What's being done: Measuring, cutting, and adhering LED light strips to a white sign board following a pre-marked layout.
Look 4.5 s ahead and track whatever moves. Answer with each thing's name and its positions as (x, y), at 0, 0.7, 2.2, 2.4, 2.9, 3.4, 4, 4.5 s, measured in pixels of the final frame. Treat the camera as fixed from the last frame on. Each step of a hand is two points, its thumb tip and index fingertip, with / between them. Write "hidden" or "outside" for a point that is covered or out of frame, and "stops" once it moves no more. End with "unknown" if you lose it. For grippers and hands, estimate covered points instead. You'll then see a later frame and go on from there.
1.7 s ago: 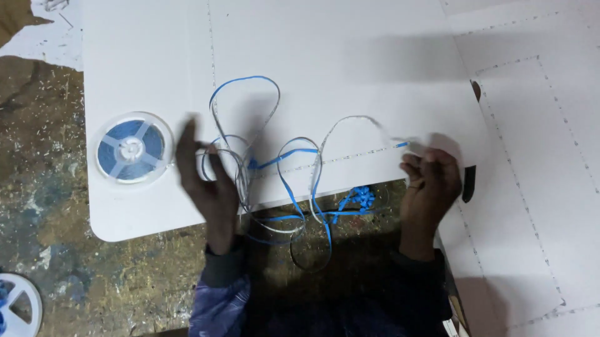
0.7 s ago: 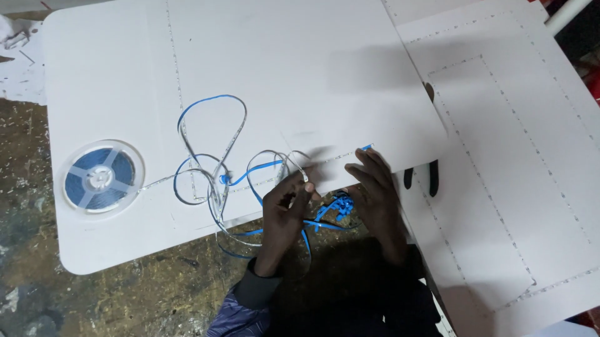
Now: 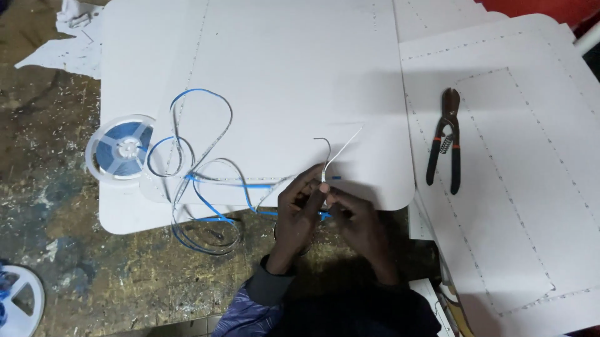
tin snips with black and orange handles: (447, 134) (447, 134) (447, 134) (447, 134) (455, 111) (431, 117) (381, 137) (368, 139)
loose LED strip with blue backing: (194, 178) (205, 173) (202, 167) (204, 162) (205, 166) (201, 170) stops
thin white LED strip length: (267, 179) (261, 174) (261, 174) (266, 173) (267, 175) (280, 174) (263, 174) (260, 172)
short black lead wire: (327, 145) (432, 147) (325, 164) (324, 165) (319, 166) (313, 168) hidden hidden
short white lead wire: (344, 147) (450, 163) (325, 169) (323, 169) (316, 170) (309, 171) hidden hidden
left hand: (323, 187)/(322, 162) (330, 181)/(336, 171) (309, 155)/(313, 136) (342, 172)/(348, 167) (341, 182)/(344, 173) (382, 161)/(386, 141) (343, 174)/(350, 162) (342, 178)/(349, 165)
right hand: (325, 206)/(320, 201) (416, 172)/(415, 164) (341, 172)/(334, 169) (342, 185)/(335, 180) (411, 154)/(452, 128) (385, 174)/(424, 145) (364, 181)/(361, 168) (358, 172)/(357, 172)

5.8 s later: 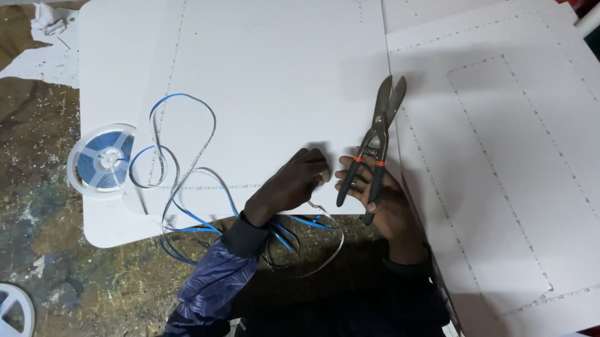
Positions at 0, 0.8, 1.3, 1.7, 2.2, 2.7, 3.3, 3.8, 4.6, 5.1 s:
tin snips with black and orange handles: (376, 142) (341, 155) (344, 154) (338, 186) (346, 193) (347, 193) (345, 194) (346, 193) (346, 191) (354, 169)
thin white LED strip length: (239, 187) (223, 187) (232, 187) (234, 186) stops
left hand: (325, 182)/(334, 172) (309, 168)/(312, 168) (305, 178)/(300, 141) (298, 172)/(285, 152) (298, 170)/(289, 148) (299, 171)/(292, 148) (299, 173)/(292, 148) (299, 172)/(293, 148) (300, 173)/(293, 149) (306, 185)/(324, 168)
right hand: (367, 211)/(360, 154) (353, 215)/(344, 162) (355, 219)/(345, 168) (360, 225)/(346, 195) (377, 228)/(365, 206) (371, 225)/(362, 203) (370, 224)/(360, 208) (370, 222)/(363, 210) (360, 220)/(355, 196) (357, 202)/(375, 168)

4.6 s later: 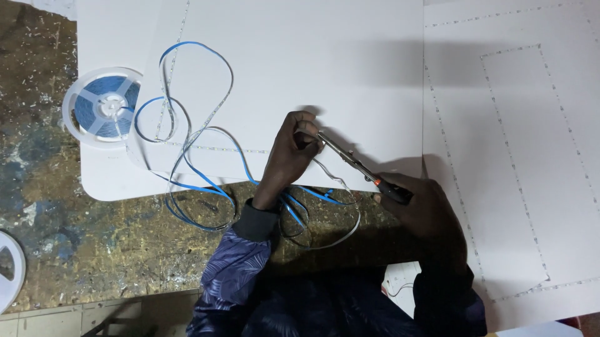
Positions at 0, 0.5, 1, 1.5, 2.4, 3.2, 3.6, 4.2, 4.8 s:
tin snips with black and orange handles: (364, 169) (374, 148) (377, 139) (382, 104) stops
thin white LED strip length: (250, 151) (254, 151) (253, 149) (251, 152) (238, 150) (240, 152) (241, 151) (248, 153) (248, 153)
left hand: (318, 145)/(314, 119) (327, 158)/(350, 142) (316, 146)/(334, 138) (308, 160)/(313, 156) (286, 157)/(288, 153) (283, 159)/(290, 154) (314, 170)/(313, 154) (330, 184)/(327, 156) (329, 206)/(331, 194)
right hand: (377, 200)/(373, 175) (378, 181)/(399, 149) (377, 171)/(408, 137) (357, 135)/(373, 113) (329, 154)/(325, 154) (331, 161)/(323, 156) (334, 160)/(324, 158) (355, 169)/(345, 156) (350, 203)/(343, 193)

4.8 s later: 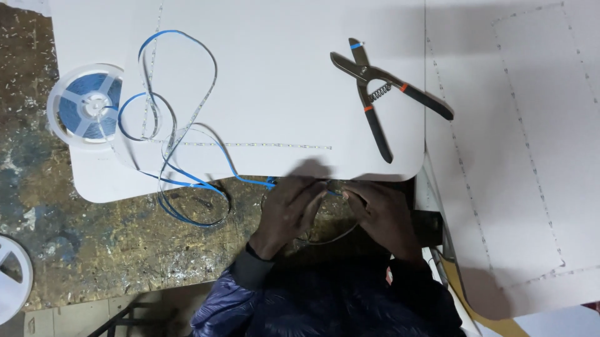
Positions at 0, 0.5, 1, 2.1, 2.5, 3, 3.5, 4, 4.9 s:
tin snips with black and orange handles: (376, 84) (376, 84) (376, 84) (376, 92) (355, 120) (353, 135) (351, 138) (346, 138) (342, 139)
loose LED strip with blue backing: (169, 161) (169, 164) (171, 163) (181, 146) (174, 149) (171, 149) stops
short black lead wire: hidden hidden hidden (326, 87) (321, 82) (307, 66) (308, 81) (312, 81) (319, 80)
short white lead wire: hidden hidden (329, 154) (321, 102) (314, 94) (301, 87) (301, 88) (312, 85) (323, 81)
left hand: (324, 199)/(325, 186) (321, 204)/(323, 200) (343, 178)/(338, 168) (311, 122)/(318, 118) (300, 122)/(305, 109) (290, 110)/(282, 90) (283, 102)/(274, 82) (286, 111)/(281, 85) (288, 113)/(274, 87)
right hand: (347, 194)/(339, 184) (334, 203)/(328, 196) (342, 172)/(340, 161) (375, 141)/(401, 99) (374, 169)/(380, 120) (382, 165)/(374, 130) (370, 167)/(365, 139) (359, 170)/(358, 142) (356, 171)/(356, 145)

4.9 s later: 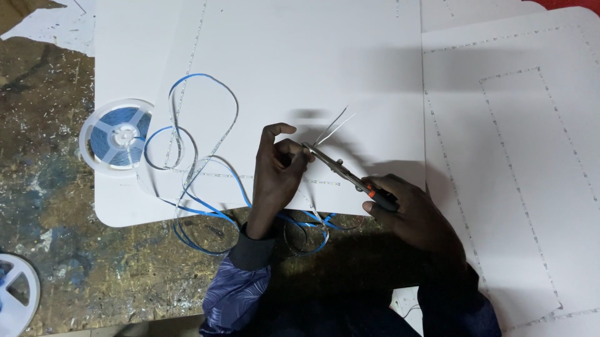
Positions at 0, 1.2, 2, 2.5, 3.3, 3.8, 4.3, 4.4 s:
tin snips with black and orange handles: (351, 177) (351, 175) (343, 175) (368, 163) (374, 175) stops
short white lead wire: (337, 127) (337, 126) (333, 135) (338, 127) (344, 115) (334, 131) (324, 146) (325, 146)
left hand: (305, 153)/(294, 130) (308, 152)/(299, 133) (316, 160)/(309, 141) (309, 150)/(309, 135) (309, 142)/(306, 117) (312, 147)/(308, 123) (317, 147)/(310, 124) (316, 146)/(310, 123)
right hand: (365, 208)/(364, 183) (363, 207)/(362, 181) (354, 204)/(353, 186) (372, 193)/(381, 163) (379, 212)/(391, 165) (351, 129)/(348, 121) (338, 147)/(333, 138) (338, 144)/(331, 140)

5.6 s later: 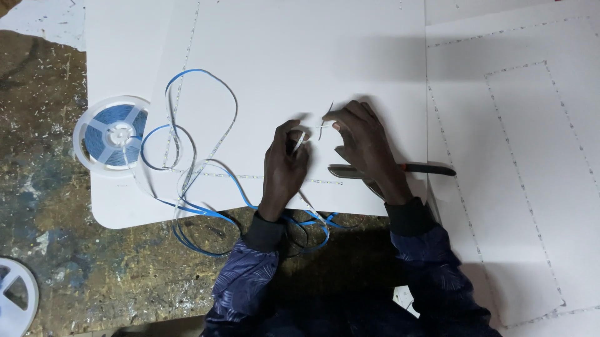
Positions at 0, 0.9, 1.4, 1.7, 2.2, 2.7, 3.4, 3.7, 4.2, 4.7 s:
tin snips with black and orange handles: (366, 175) (366, 175) (366, 175) (366, 175) (366, 175) (366, 175) (411, 170) (429, 180) (463, 169) (475, 182)
loose LED strip with blue backing: (190, 181) (187, 188) (187, 191) (188, 189) (197, 200) (199, 190) (195, 185) (192, 183) (195, 181) (185, 177)
short black lead wire: (324, 120) (326, 136) (337, 159) (348, 214) (351, 215) (351, 215) (351, 215) hidden hidden hidden
left hand: (303, 146)/(300, 119) (299, 147)/(295, 122) (295, 147)/(291, 124) (306, 173)/(301, 154) (337, 213)/(341, 181) (340, 200)/(335, 168) (347, 221)/(351, 187) (343, 224)/(334, 214) (365, 222)/(376, 197) (365, 224)/(373, 212)
right hand: (336, 124)/(323, 124) (334, 129)/(333, 129) (339, 150)/(338, 155) (348, 207)/(348, 209) (359, 207)/(348, 194) (379, 205)/(364, 203) (385, 168)/(396, 149) (404, 176)/(419, 158) (446, 151)/(457, 148) (474, 156)/(476, 148)

